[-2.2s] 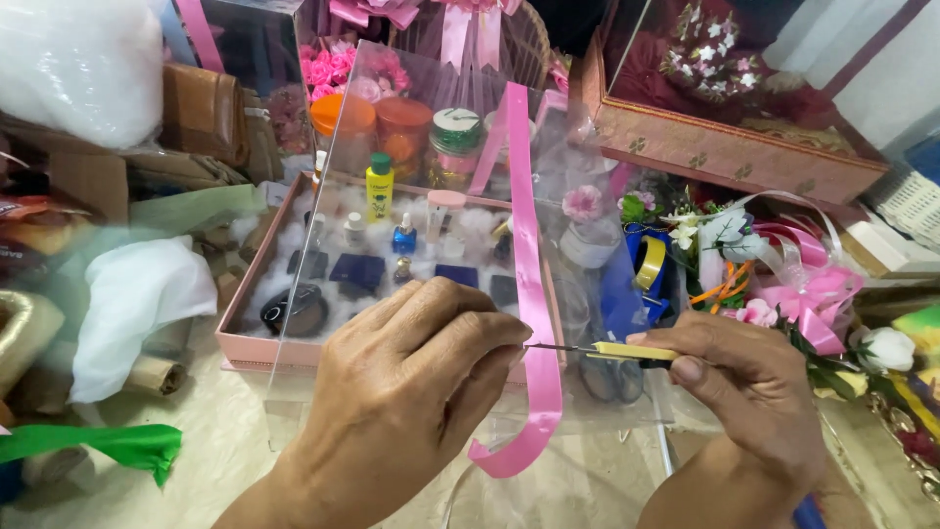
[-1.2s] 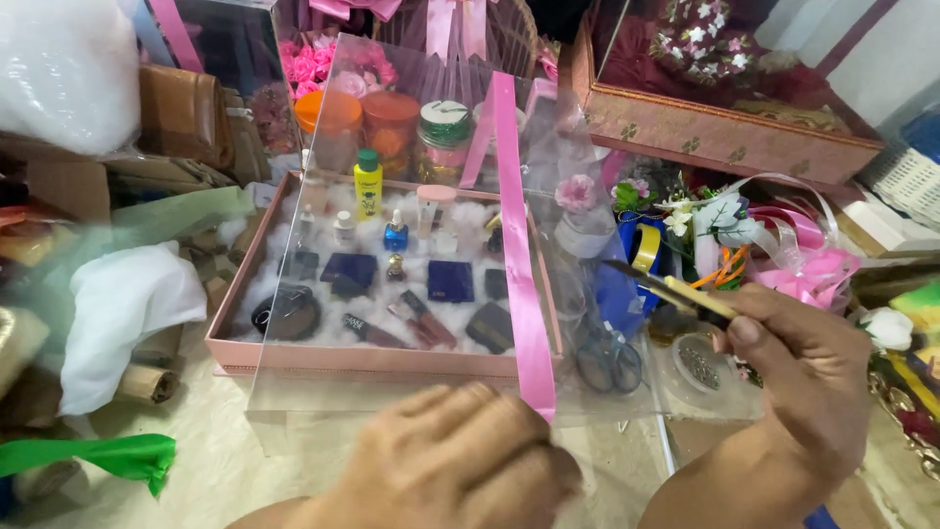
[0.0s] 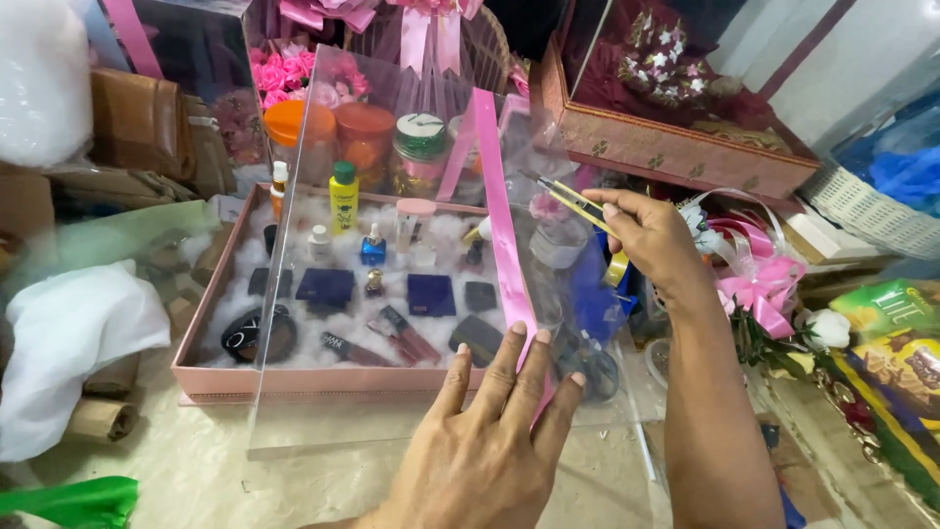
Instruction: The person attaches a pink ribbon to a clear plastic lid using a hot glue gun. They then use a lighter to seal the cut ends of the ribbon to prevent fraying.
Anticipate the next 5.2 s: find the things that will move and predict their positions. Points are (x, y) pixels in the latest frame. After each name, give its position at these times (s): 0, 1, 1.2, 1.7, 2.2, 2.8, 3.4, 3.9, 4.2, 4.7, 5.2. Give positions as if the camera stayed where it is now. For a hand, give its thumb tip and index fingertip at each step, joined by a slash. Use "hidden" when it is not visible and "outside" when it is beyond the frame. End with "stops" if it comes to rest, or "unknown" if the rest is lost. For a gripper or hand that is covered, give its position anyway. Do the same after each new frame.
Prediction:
yellow utility knife: (585, 207) (568, 206) (567, 206) stops
left hand: (547, 425)/(573, 377) (539, 416)/(549, 385) (540, 414)/(549, 385) (540, 414)/(542, 387) stops
right hand: (607, 210)/(582, 196) (594, 224)/(575, 204) (594, 227)/(573, 208) (590, 234)/(572, 216) (591, 232)/(571, 216) (592, 232)/(573, 212) (596, 230)/(578, 211) (585, 229)/(565, 211) (585, 228)/(567, 212) (591, 230)/(573, 212) (594, 230)/(575, 211)

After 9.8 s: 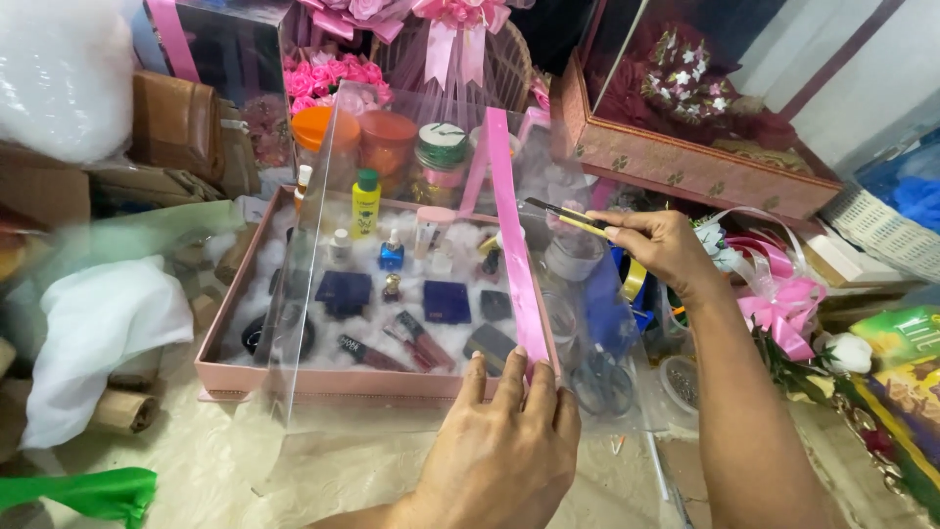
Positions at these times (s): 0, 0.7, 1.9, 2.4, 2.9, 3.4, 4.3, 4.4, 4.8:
yellow utility knife: (580, 220) (565, 232) (572, 224) (574, 223) (585, 221) (720, 202) (627, 174) stops
clear plastic lid: (461, 264) (457, 261) (458, 263) (459, 262) (460, 260) (486, 280) (456, 272) stops
pink satin ribbon strip: (519, 270) (514, 267) (515, 270) (517, 271) (520, 270) (556, 289) (500, 288) (498, 290) (494, 293)
left hand: (557, 419)/(551, 393) (555, 411)/(550, 380) (556, 417)/(554, 395) (560, 417)/(552, 391) (557, 417)/(555, 389) (593, 459)/(630, 435) (499, 171)/(490, 192) (491, 176)/(481, 198) (499, 188)/(486, 206)
right hand: (612, 236)/(594, 222) (593, 243)/(573, 229) (604, 236)/(585, 224) (605, 233)/(585, 223) (619, 229)/(593, 217) (731, 225)/(733, 186) (627, 218)/(625, 195) stops

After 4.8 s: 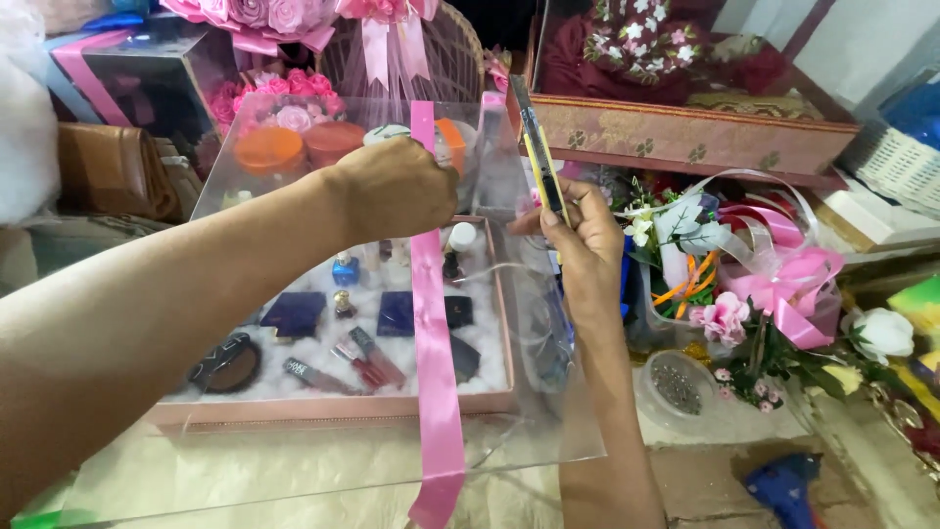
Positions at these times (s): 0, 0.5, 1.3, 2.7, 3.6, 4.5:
yellow utility knife: (540, 162) (542, 162) (553, 162) (607, 164) (548, 314) (555, 283)
clear plastic lid: (370, 294) (368, 296) (371, 293) (371, 283) (348, 290) (358, 287)
left hand: (422, 190)/(408, 212) (430, 191)/(421, 209) (440, 155)/(443, 172) (473, 488)/(476, 352) (452, 467)/(456, 418) (463, 458)/(470, 438)
right hand: (547, 211)/(549, 184) (551, 210)/(553, 188) (547, 207)/(554, 191) (605, 210)/(606, 189) (596, 340)/(559, 300) (603, 314)/(564, 273)

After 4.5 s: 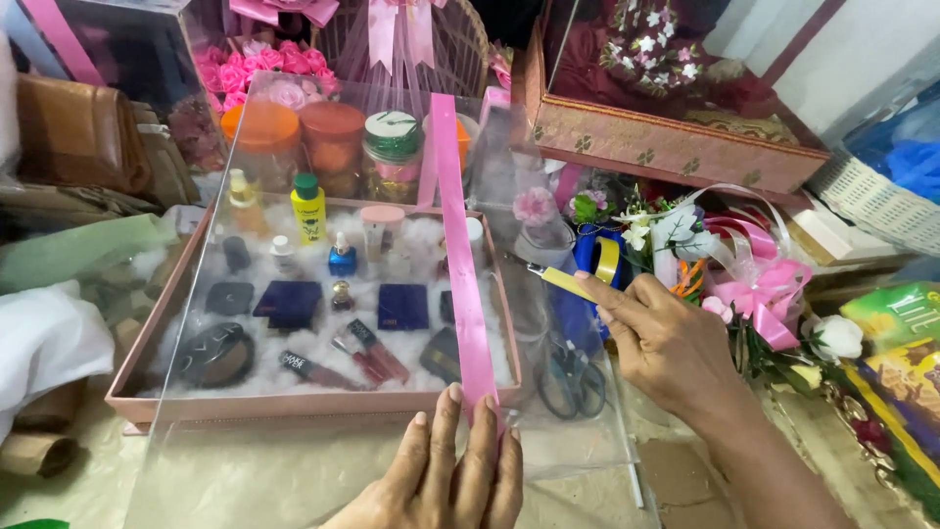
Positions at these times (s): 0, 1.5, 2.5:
yellow utility knife: (570, 284) (601, 299) hidden
pink satin ribbon strip: (464, 282) (468, 282) (468, 306)
left hand: (497, 455)/(507, 436) (505, 489)/(514, 444) (497, 518)/(521, 464)
right hand: (614, 315)/(581, 274) (619, 328)/(608, 295) (604, 370)/(598, 351)

